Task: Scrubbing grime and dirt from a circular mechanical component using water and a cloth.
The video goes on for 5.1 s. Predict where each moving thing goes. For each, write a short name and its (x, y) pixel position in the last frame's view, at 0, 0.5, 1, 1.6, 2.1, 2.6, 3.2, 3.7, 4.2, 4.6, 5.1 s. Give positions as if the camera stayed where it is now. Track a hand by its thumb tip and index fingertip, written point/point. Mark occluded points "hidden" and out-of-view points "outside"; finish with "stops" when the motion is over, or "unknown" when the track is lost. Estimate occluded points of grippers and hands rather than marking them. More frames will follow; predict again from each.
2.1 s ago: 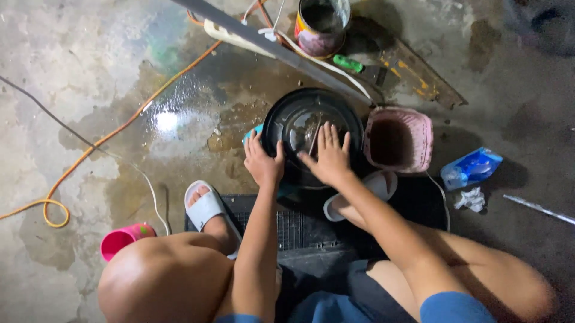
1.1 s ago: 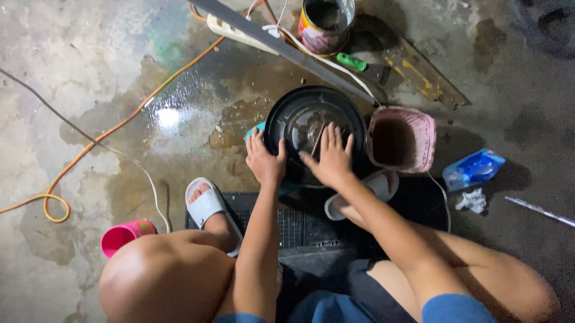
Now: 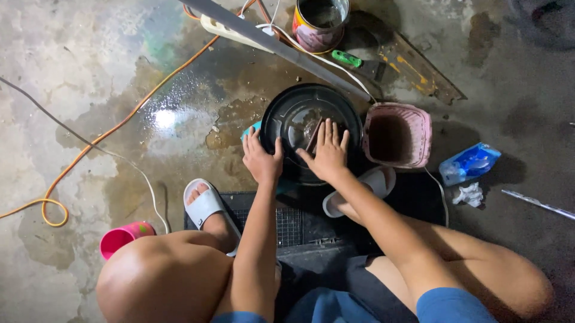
dark brown scrubbing pad: (322, 136) (317, 150) (322, 141) (316, 152) (316, 148) (325, 142) (319, 150) (322, 136) (321, 143) (319, 150) (330, 135)
right hand: (296, 157)/(321, 128) (292, 168)/(316, 136) (295, 160)/(319, 132) (291, 170)/(313, 140) (289, 167)/(314, 138) (298, 158)/(322, 130) (294, 167)/(319, 139) (296, 152)/(322, 127) (295, 156)/(323, 132) (295, 163)/(320, 137) (305, 151)/(331, 125)

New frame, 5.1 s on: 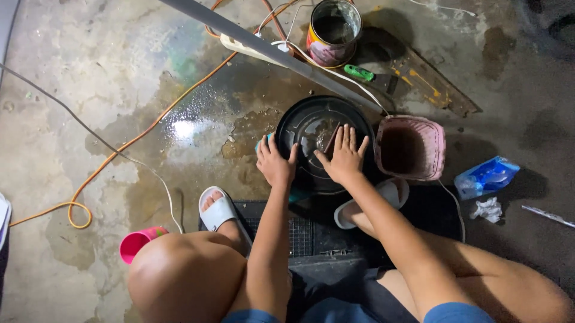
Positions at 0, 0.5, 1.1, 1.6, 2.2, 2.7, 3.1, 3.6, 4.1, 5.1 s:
dark brown scrubbing pad: (339, 142) (335, 155) (334, 157) (339, 150) (332, 155) (336, 150) (331, 157) (338, 146) (334, 154) (336, 155)
right hand: (314, 157)/(339, 132) (310, 166)/(335, 141) (308, 169)/(335, 143) (307, 161)/(342, 140) (300, 163)/(337, 145) (302, 154)/(341, 142) (301, 160)/(339, 146) (307, 152)/(344, 138) (305, 159)/(341, 144) (308, 163)/(339, 145)

